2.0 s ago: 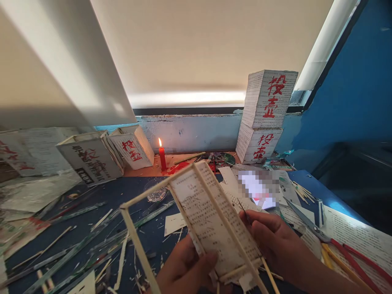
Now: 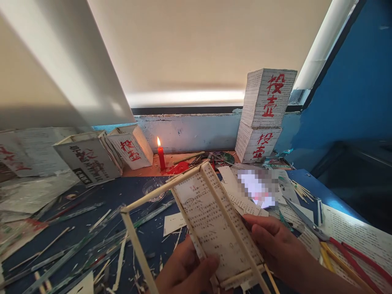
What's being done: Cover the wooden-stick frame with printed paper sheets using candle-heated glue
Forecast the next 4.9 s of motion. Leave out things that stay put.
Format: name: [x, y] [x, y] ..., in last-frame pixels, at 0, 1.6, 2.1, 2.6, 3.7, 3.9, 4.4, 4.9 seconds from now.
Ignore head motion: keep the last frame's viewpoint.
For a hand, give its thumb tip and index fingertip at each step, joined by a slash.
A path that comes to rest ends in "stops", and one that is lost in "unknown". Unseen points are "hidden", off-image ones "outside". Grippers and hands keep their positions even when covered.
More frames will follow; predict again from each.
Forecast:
wooden-stick frame with printed paper panel: [205, 229] [212, 236] [221, 235] [213, 230] [206, 225] [202, 232] [159, 231] [167, 230]
small dark thread snips: hidden [247, 219] [249, 220] [252, 222] [252, 206] [251, 207] [236, 234] [233, 244]
right hand: [251, 228]/[236, 227] [252, 228]/[236, 229] [254, 222]/[238, 232] [251, 214]/[238, 225] [242, 213]/[245, 219] [243, 216]/[242, 216] [245, 238]/[227, 231] [239, 267]/[221, 252]

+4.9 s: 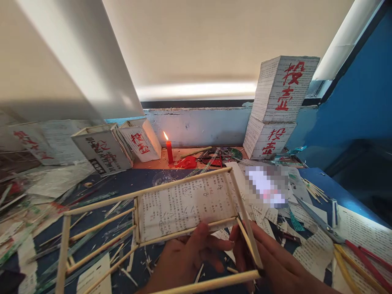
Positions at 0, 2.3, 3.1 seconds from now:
wooden-stick frame with printed paper panel: [178, 220] [187, 226] [191, 232]
small dark thread snips: [244, 238] [253, 225] [258, 221]
right hand: [251, 262]/[230, 245] [252, 229]/[237, 222] [256, 225]/[240, 223]

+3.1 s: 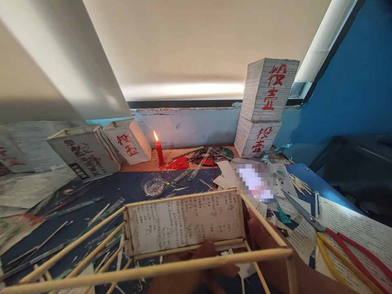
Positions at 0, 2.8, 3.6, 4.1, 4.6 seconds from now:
wooden-stick frame with printed paper panel: [181, 233] hidden [191, 231] [187, 227] [192, 211]
small dark thread snips: [247, 216] hidden [253, 203] [251, 220] [249, 208]

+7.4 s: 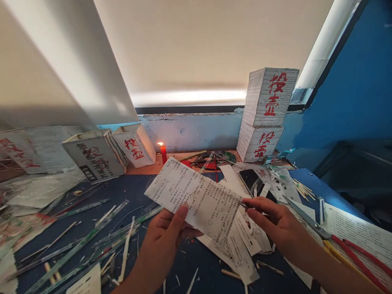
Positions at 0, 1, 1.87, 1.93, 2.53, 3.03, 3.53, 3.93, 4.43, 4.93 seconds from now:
wooden-stick frame with printed paper panel: [195, 200] [200, 203] [201, 205] [201, 205] [204, 209] [211, 215] [212, 206] [218, 207] [196, 200] [220, 207]
small dark thread snips: [247, 207] [254, 209] [255, 211] [255, 211] [252, 216] [252, 223] [256, 232] [257, 219] [259, 200] [257, 206]
left hand: [188, 205]/[194, 210] [194, 211]/[200, 208] [198, 219]/[202, 219] [198, 219]/[202, 222] [206, 228]/[211, 222] [214, 237]/[213, 224] [172, 200]/[199, 207] [184, 207]/[197, 206] [181, 227]/[184, 228] [208, 255]/[213, 215]
right hand: [247, 209]/[239, 204] [251, 215]/[238, 201] [250, 217]/[238, 206] [251, 217]/[239, 206] [254, 222]/[242, 211] [253, 230]/[245, 212] [259, 236]/[253, 217] [264, 226]/[255, 213] [262, 215]/[253, 212] [242, 215]/[238, 218]

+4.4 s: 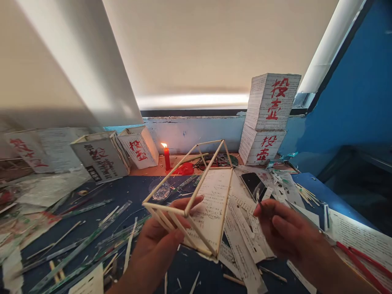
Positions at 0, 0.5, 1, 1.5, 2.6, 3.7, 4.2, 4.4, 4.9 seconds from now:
wooden-stick frame with printed paper panel: [199, 203] [223, 210] [227, 213] [198, 203] [197, 202] [200, 204] [201, 206] [206, 208] [208, 210]
small dark thread snips: [262, 204] [260, 210] [262, 212] [244, 225] [243, 225] hidden hidden hidden hidden
left hand: [185, 229]/[188, 230] [211, 258]/[216, 218] [220, 235]/[224, 226] [210, 221]/[211, 213] [208, 219]/[213, 214] [210, 222]/[217, 217] [213, 226]/[219, 220] [216, 231]/[222, 225] [220, 236]/[228, 229]
right hand: [265, 219]/[256, 216] [245, 219]/[240, 221] [247, 219]/[241, 221] [252, 234]/[236, 226] [246, 234]/[231, 225] [245, 231]/[237, 244] [245, 232]/[229, 226] [244, 229]/[228, 223] [246, 229]/[230, 223]

